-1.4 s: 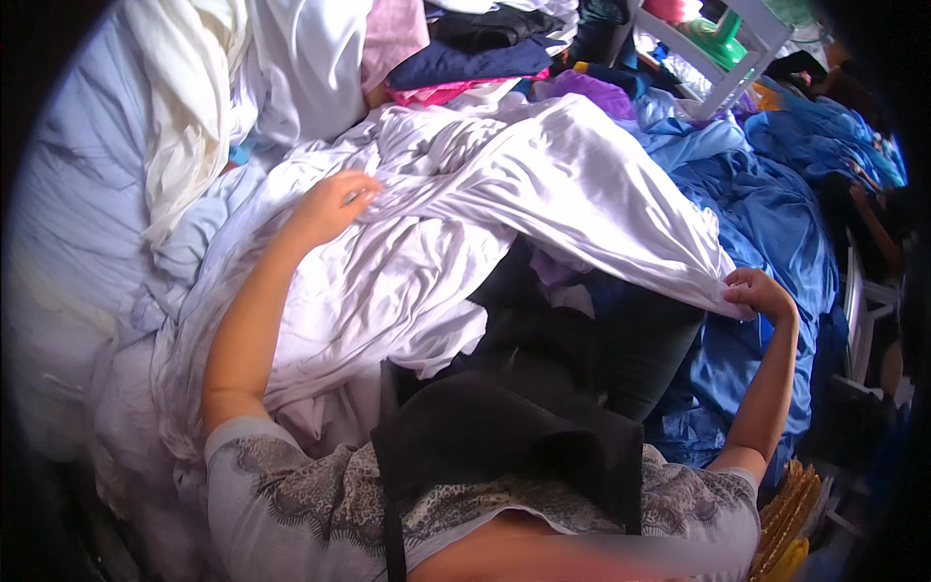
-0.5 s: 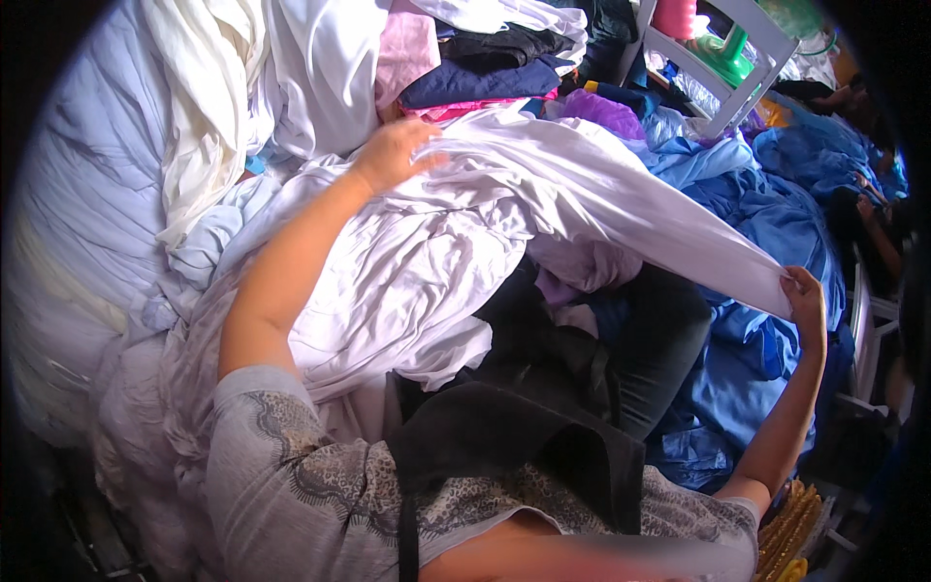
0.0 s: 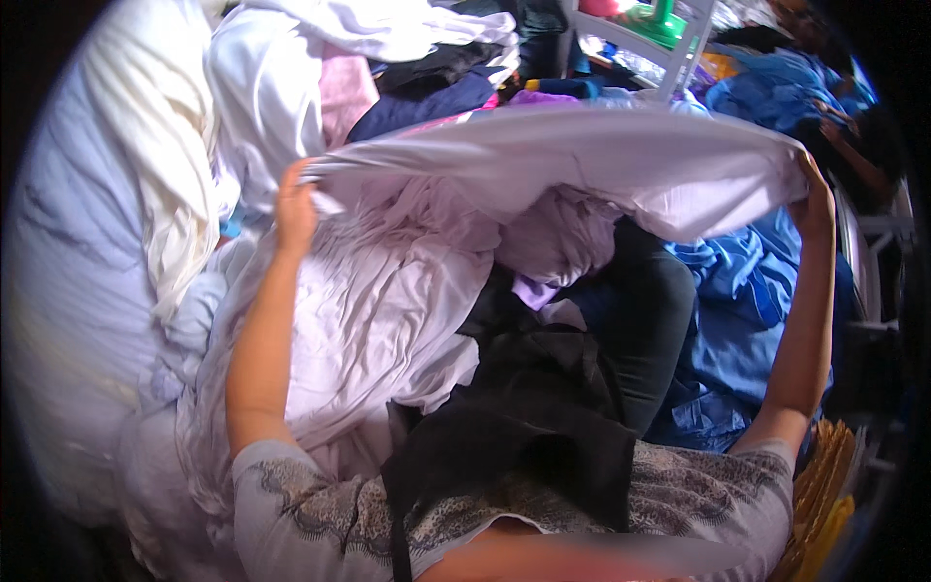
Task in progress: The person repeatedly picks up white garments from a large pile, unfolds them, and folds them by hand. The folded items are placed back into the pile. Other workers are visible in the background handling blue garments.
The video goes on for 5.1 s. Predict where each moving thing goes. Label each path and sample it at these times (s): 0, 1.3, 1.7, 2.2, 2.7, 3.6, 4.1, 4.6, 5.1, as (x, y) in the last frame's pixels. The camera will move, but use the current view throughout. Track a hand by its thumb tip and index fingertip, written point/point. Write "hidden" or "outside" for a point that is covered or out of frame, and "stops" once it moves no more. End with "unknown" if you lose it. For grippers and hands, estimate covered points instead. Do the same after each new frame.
white garment: (560, 157) (472, 37) (419, 44) (417, 85) (296, 198) (327, 368) (312, 379) (328, 325) (361, 285)
left hand: (313, 184)/(314, 160) (128, 91)/(141, 87) (86, 99)/(91, 102) (68, 129)/(71, 122) unknown

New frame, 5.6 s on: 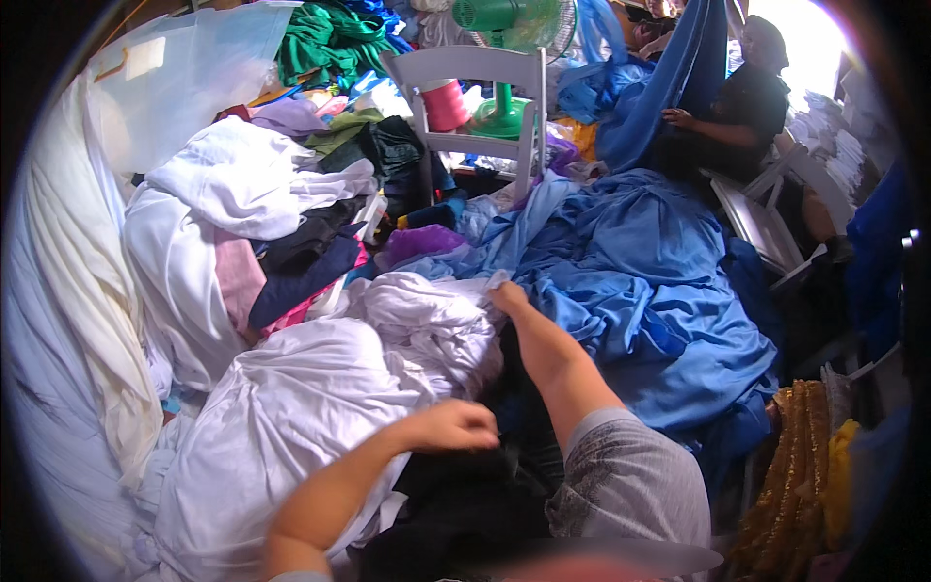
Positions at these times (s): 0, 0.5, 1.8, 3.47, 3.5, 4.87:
white garment: (436, 320) (435, 323) (430, 326) (421, 316) (421, 313) (529, 236)
left hand: (479, 442)/(475, 438) (474, 428)/(489, 427) (448, 366)/(432, 358) (380, 240)/(370, 242) (380, 230)/(367, 234) (273, 316)/(277, 312)
right hand: (487, 290)/(495, 292) (477, 303)/(487, 303) (436, 310)/(445, 306) (435, 279)/(425, 266) (438, 274)/(425, 260) outside

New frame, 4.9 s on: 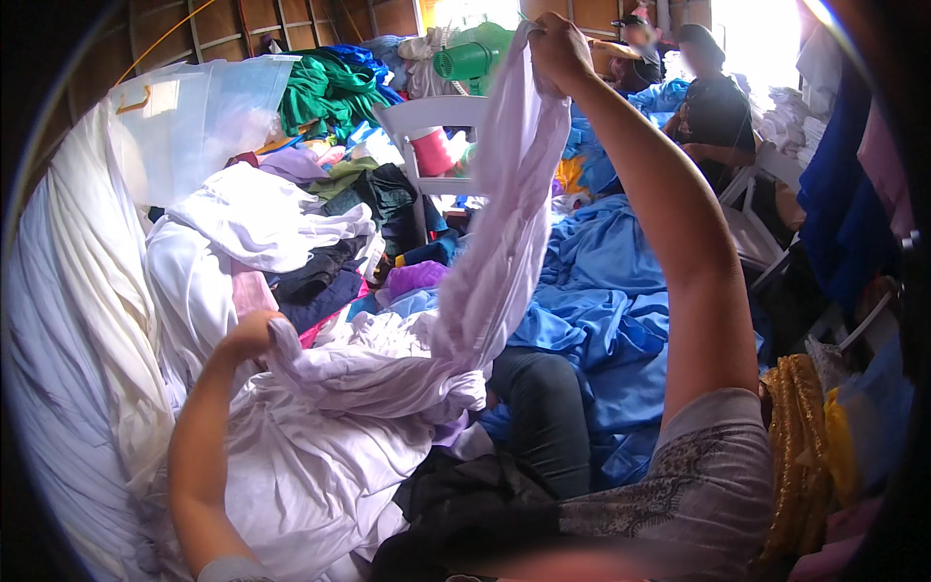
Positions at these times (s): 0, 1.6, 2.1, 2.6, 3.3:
white garment: (495, 247) (379, 140) (428, 175) (376, 123) (419, 367)
twisted white garment: (378, 378) (333, 356) (317, 430) (306, 410) (326, 470)
left hand: (286, 336)/(289, 333) (212, 49)/(204, 48) (265, 118)/(262, 132) (181, 112)/(182, 98) (358, 415)/(349, 400)

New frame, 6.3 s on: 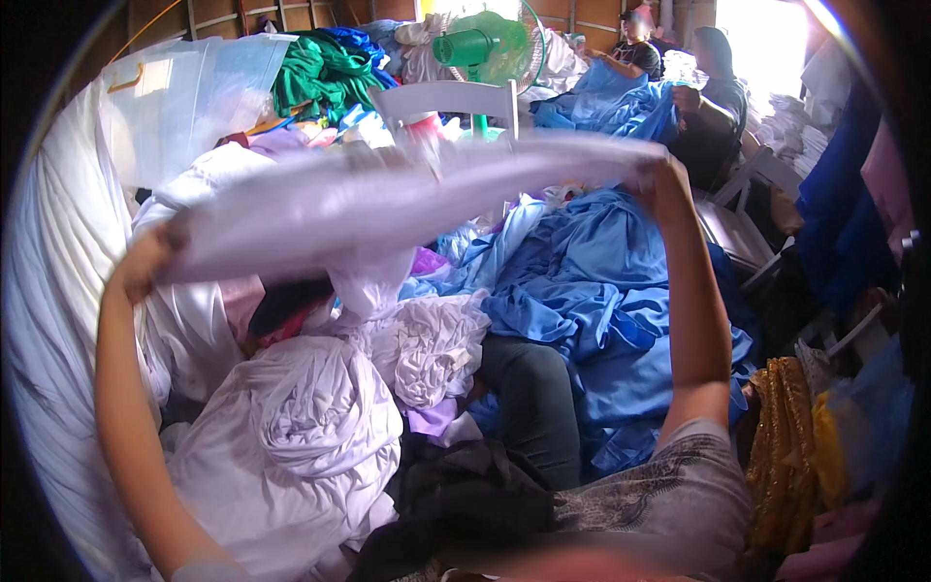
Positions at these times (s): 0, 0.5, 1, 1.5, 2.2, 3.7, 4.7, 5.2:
white garment: (407, 196) (420, 370) (417, 375) (413, 382) (411, 391) (406, 386) (393, 386) (380, 318)
left hand: (180, 245)/(188, 227) (244, 376)/(255, 368) (261, 384)/(263, 366) (266, 429)/(268, 421) (262, 425)/(282, 425) (265, 425)/(274, 425) (248, 416)/(258, 400) (205, 232)/(233, 216)
right hand: (632, 171)/(627, 161) (580, 410)/(578, 390) (566, 412)/(565, 399) (577, 400)/(579, 386) (481, 326)/(489, 322) (470, 325)/(484, 325) (472, 324)/(488, 320) (492, 296)/(497, 292)

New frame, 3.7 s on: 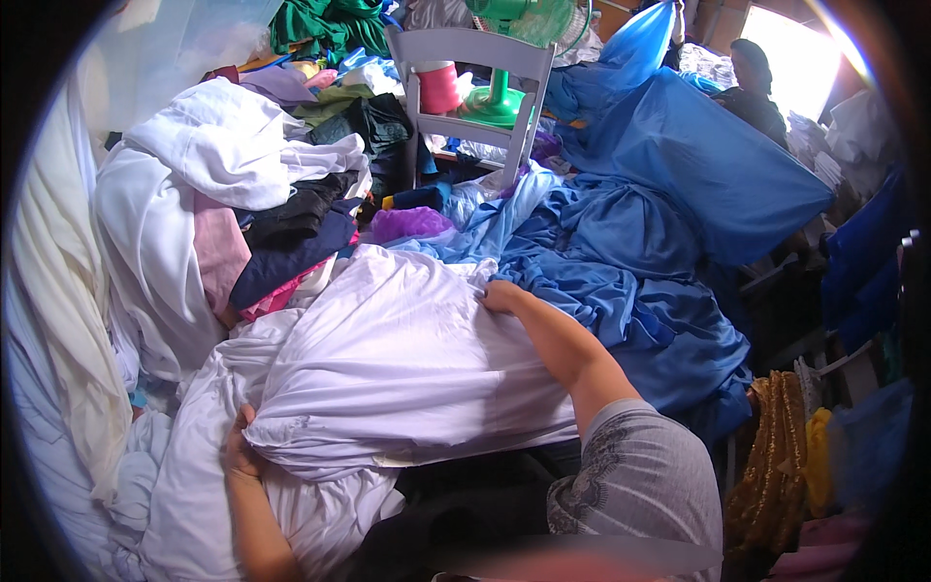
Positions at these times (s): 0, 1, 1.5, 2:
white garment: (407, 364) (395, 365) (394, 292) (417, 120)
left hand: (249, 411)/(260, 411) (231, 405)/(240, 383) (181, 181)/(219, 160) unknown
right hand: (474, 297)/(486, 297) (480, 297)/(494, 293) (509, 270)/(511, 265) (589, 92)/(567, 75)

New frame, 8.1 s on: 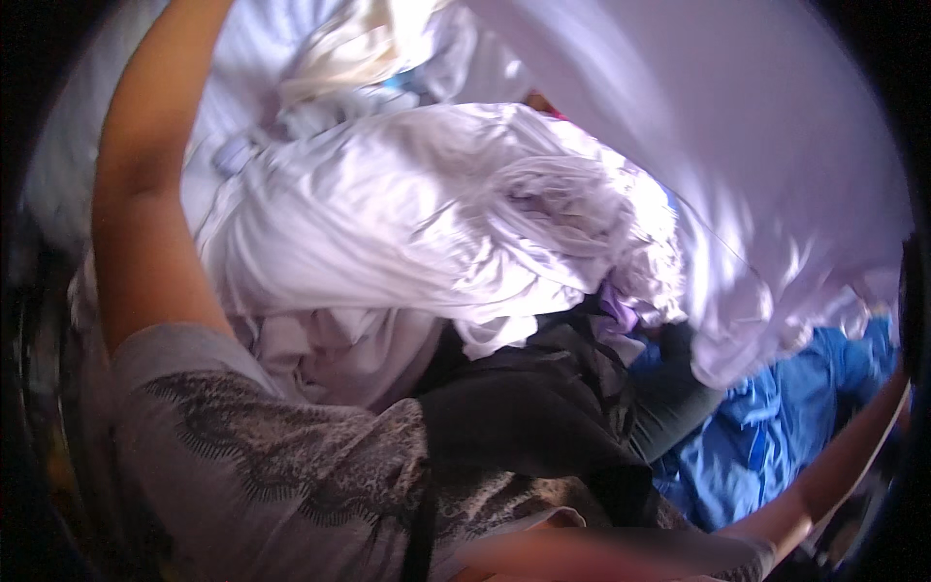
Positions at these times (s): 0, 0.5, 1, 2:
white garment: (742, 160) (636, 127) (362, 126) (383, 233)

